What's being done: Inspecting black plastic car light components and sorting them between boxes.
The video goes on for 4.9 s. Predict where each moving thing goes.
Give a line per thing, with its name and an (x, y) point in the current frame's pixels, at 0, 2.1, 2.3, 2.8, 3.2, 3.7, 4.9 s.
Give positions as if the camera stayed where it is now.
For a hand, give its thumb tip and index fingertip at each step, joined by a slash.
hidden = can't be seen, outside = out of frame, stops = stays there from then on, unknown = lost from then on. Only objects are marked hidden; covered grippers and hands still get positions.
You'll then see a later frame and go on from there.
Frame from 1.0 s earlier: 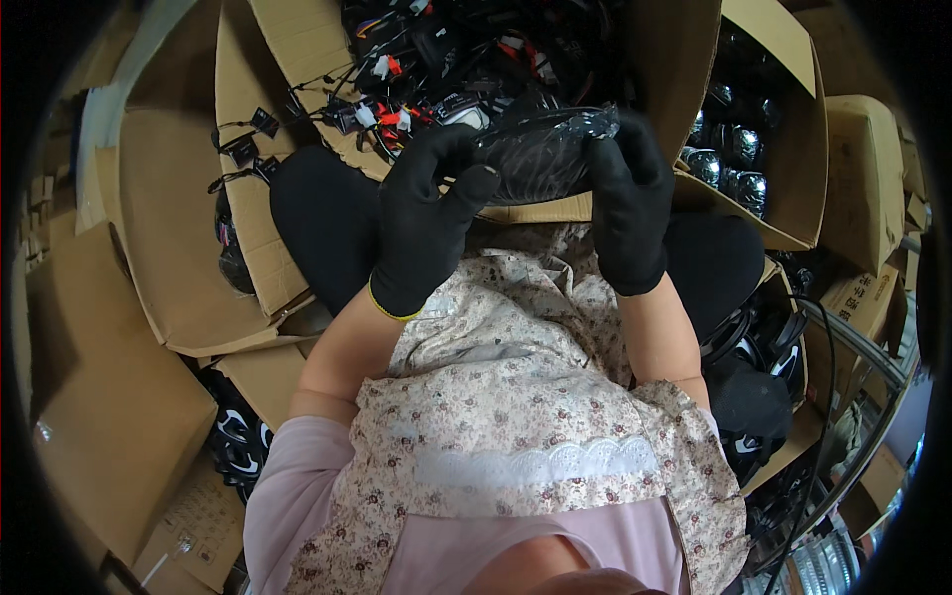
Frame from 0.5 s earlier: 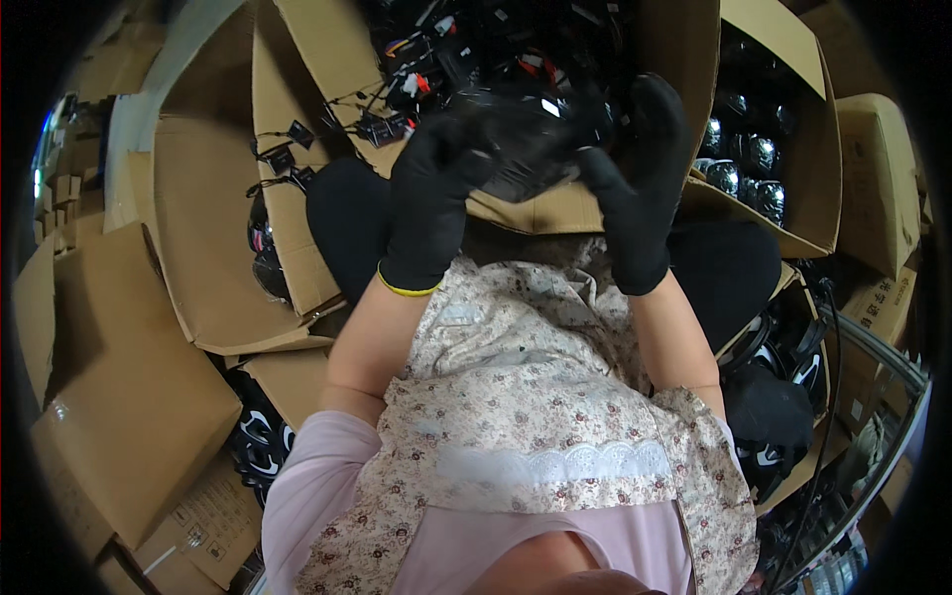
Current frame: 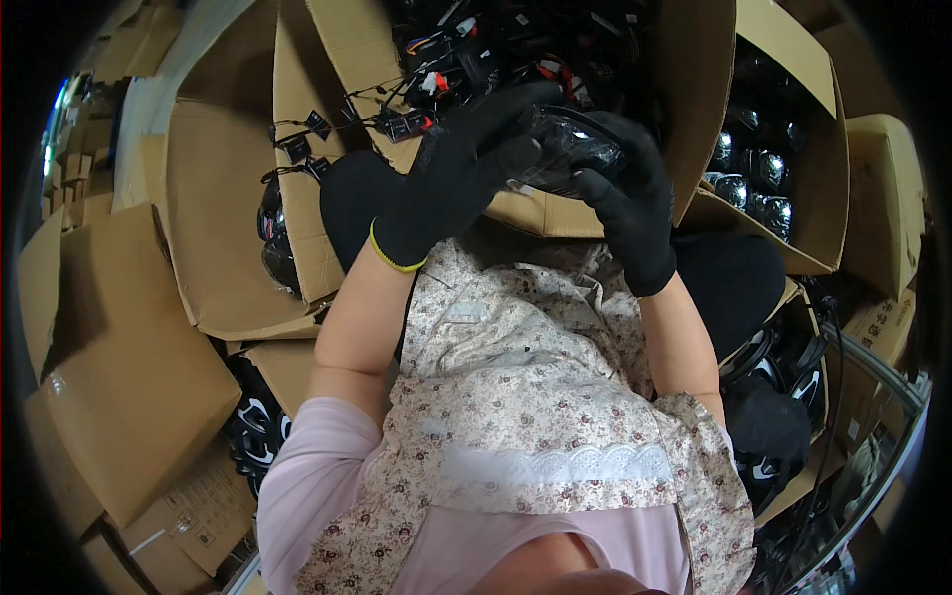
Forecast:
film-wrapped black light assembly with cable: (562, 149) (242, 255) hidden hidden hidden hidden hidden
film-wrapped glossy black cover: hidden (576, 142) (571, 137) (590, 110) (586, 125) (542, 152) (548, 176)
black display module with wires: hidden hidden hidden (468, 58) (459, 71) (504, 99) (542, 147)
left hand: (540, 156)/(541, 102) (220, 246)/(211, 244) (250, 167)/(229, 153) (483, 60)/(467, 53) (431, 92)/(431, 85) (463, 141)/(468, 125) (519, 203)/(511, 159)
right hand: (573, 176)/(592, 122) (596, 149)/(616, 117) (575, 151)/(597, 122) (602, 129)/(608, 117) (633, 120)/(622, 106) (595, 138)/(580, 126) (593, 151)/(586, 131)

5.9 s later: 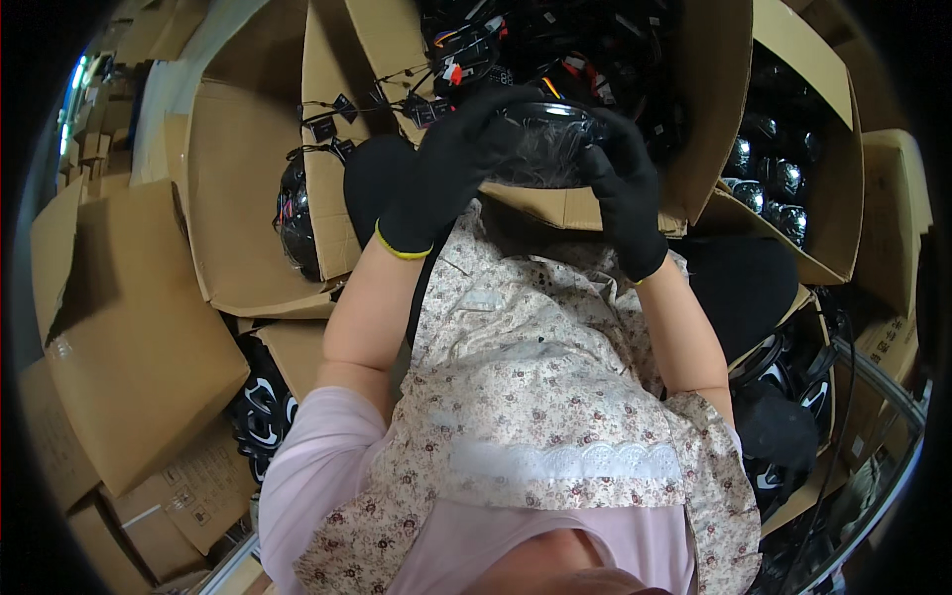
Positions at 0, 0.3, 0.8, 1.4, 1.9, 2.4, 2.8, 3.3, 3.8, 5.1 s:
film-wrapped glossy black cover: (538, 149) (539, 159) (549, 190) (236, 235) (91, 295) (282, 211) hidden hidden hidden hidden
black display module with wires: (541, 113) (540, 123) (547, 172) (421, 163) hidden hidden hidden hidden hidden hidden
stack of film-wrapped black covers: hidden hidden hidden hidden hidden hidden (703, 123) (703, 123) (703, 123) (708, 99)
left hand: (520, 132)/(521, 97) (533, 146)/(530, 116) (532, 209)/(532, 152) (443, 232)/(424, 206) (111, 372)/(81, 294) (255, 203)/(250, 192) (475, 140)/(483, 109) (539, 143)/(544, 133) (744, 182)/(765, 165) (718, 100)/(716, 105)
right hand: (589, 145)/(591, 114) (581, 151)/(583, 123) (582, 194)/(600, 147) (533, 198)/(568, 113) (492, 136)/(490, 77) (586, 134)/(571, 102) (764, 134)/(760, 121) (703, 134)/(695, 135) (726, 122)/(695, 122) (730, 90)/(711, 104)

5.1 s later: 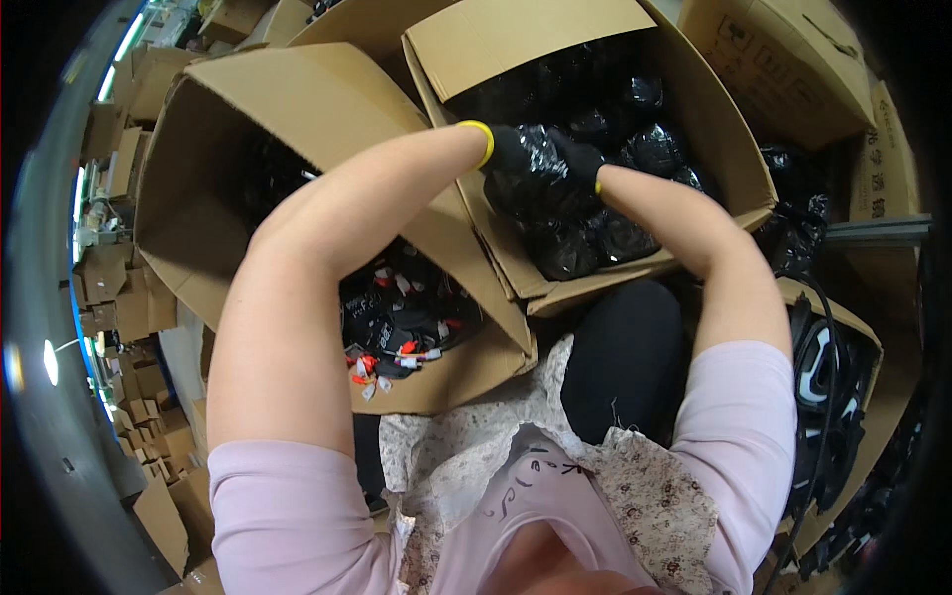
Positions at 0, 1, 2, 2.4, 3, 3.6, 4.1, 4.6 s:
stack of film-wrapped black covers: (528, 171) (401, 381) (439, 353) (447, 341) (434, 359) (420, 366) (420, 366) (422, 358)
black display module with wires: hidden hidden hidden hidden (310, 305) (358, 297) (363, 286) (363, 286)
film-wrapped glossy black cover: hidden hidden hidden hidden hidden (418, 334) (444, 325) (445, 330)
left hand: (525, 174)/(532, 175) (365, 401)/(369, 356) (438, 351)/(440, 327) (385, 161)/(369, 138) (325, 306)/(314, 298) (355, 302)/(353, 299) (387, 301)/(393, 290) (399, 349)/(411, 333)
right hand: (548, 131)/(556, 150) (371, 292)/(386, 307) (413, 325)/(401, 300) (472, 376)/(432, 363) (469, 381)/(425, 326) (440, 380)/(408, 298) (461, 315)/(432, 279) (441, 356)/(439, 271)

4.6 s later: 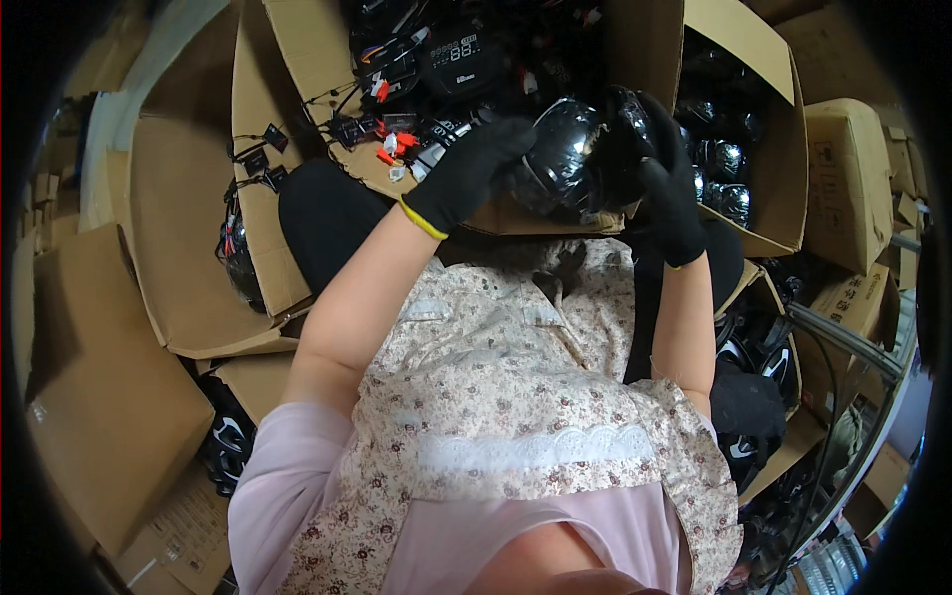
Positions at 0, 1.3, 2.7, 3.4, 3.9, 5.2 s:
stack of film-wrapped black covers: (556, 161) (515, 155) stops
black display module with wires: (466, 62) (382, 163) (412, 130) hidden hidden hidden
film-wrapped glossy black cover: (628, 146) (424, 135) (423, 148) (448, 140) (432, 116) (460, 129)
left hand: (526, 137)/(550, 130) (361, 132)/(389, 116) (389, 163)/(389, 146) (413, 148)/(420, 118) (396, 124)/(408, 95) (433, 200)/(424, 93)
right hand: (636, 165)/(644, 98) (432, 183)/(447, 81) (462, 122)/(458, 94) (490, 103)/(491, 91) (417, 176)/(464, 77) (470, 198)/(467, 85)

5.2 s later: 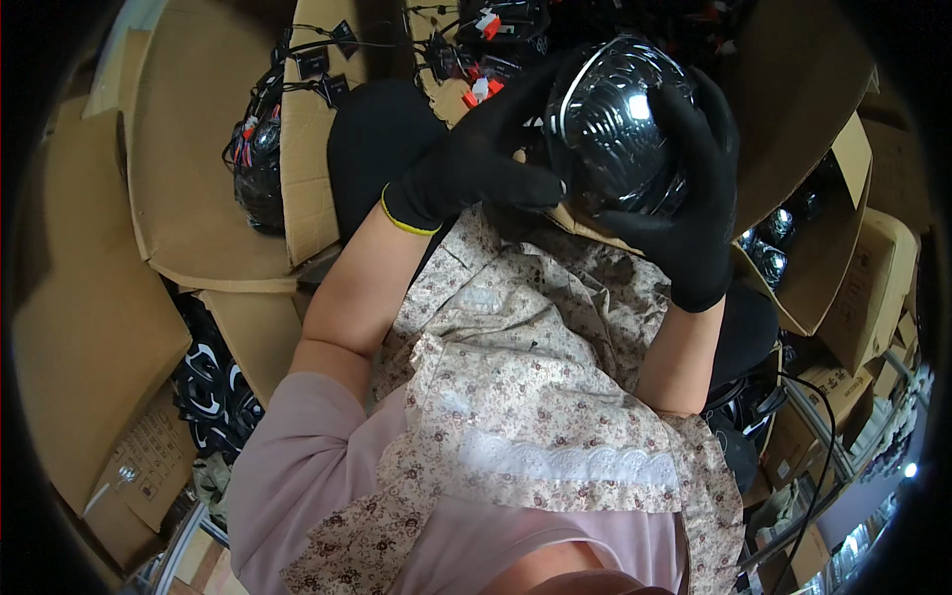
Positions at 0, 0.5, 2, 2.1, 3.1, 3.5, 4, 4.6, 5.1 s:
stack of film-wrapped black covers: (673, 191) (673, 191) (673, 191) (673, 191) (673, 191) (673, 191) (673, 191) (640, 191) (636, 181)
black display module with wires: hidden hidden hidden hidden (586, 94) (568, 155) (558, 148) hidden hidden
film-wrapped glossy black cover: (619, 128) (630, 133) (570, 109) (571, 103) (586, 140) (573, 190) (557, 195) (226, 39) (184, 135)
left hand: (563, 198)/(576, 60) (559, 203)/(570, 57) (558, 167)/(561, 117) (539, 136)/(543, 96) (540, 115)/(535, 73) (569, 181)/(581, 124) (541, 150)/(532, 113) (82, 113)/(123, 41) (155, 115)/(154, 122)
right hand: (592, 205)/(657, 89) (602, 207)/(667, 94) (616, 151)/(667, 120) (618, 145)/(655, 110) (590, 157)/(632, 112) (564, 179)/(620, 124) (568, 180)/(604, 124) (632, 169)/(647, 141) (663, 176)/(686, 145)

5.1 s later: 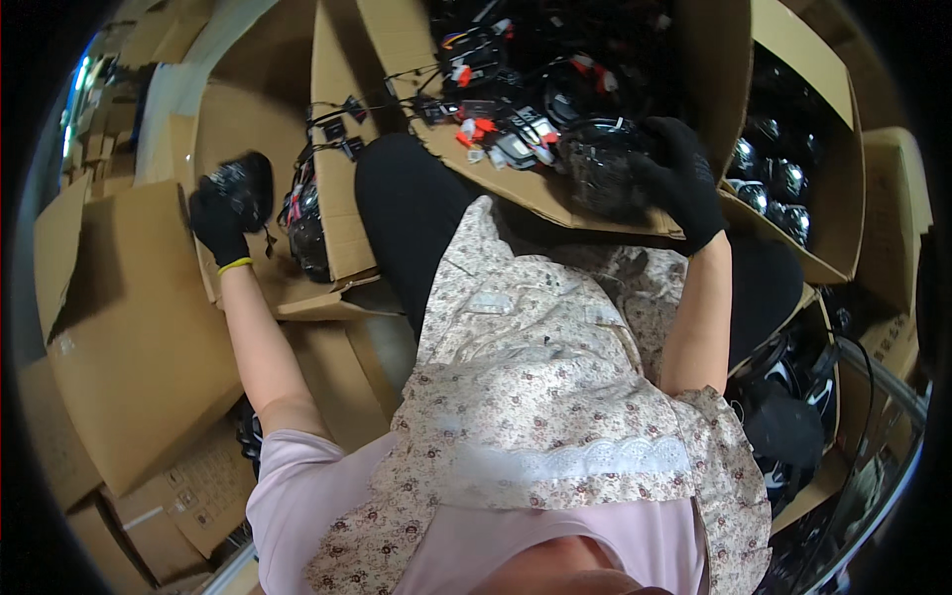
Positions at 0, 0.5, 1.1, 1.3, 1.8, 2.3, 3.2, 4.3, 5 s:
film-wrapped glossy black cover: (241, 193) (287, 172) hidden hidden hidden hidden hidden hidden hidden
film-wrapped glossy black cover: hidden hidden hidden hidden (635, 155) (696, 130) (709, 132) (608, 144) (585, 168)
black display module with wires: hidden hidden hidden hidden hidden hidden outside (557, 154) (584, 138)
left hand: (215, 178)/(214, 185) (403, 97)/(402, 75) (601, 181)/(593, 154) (604, 185)/(593, 163) (622, 119)/(640, 115) (618, 55)/(619, 39) outside (552, 167)/(558, 140) (558, 177)/(549, 137)
right hand: (636, 158)/(649, 124) (604, 198)/(588, 150) (618, 187)/(634, 146) (626, 180)/(639, 142) (623, 202)/(665, 112) (695, 151)/(711, 112) (738, 148)/(725, 108) (557, 195)/(627, 123) (640, 160)/(641, 133)

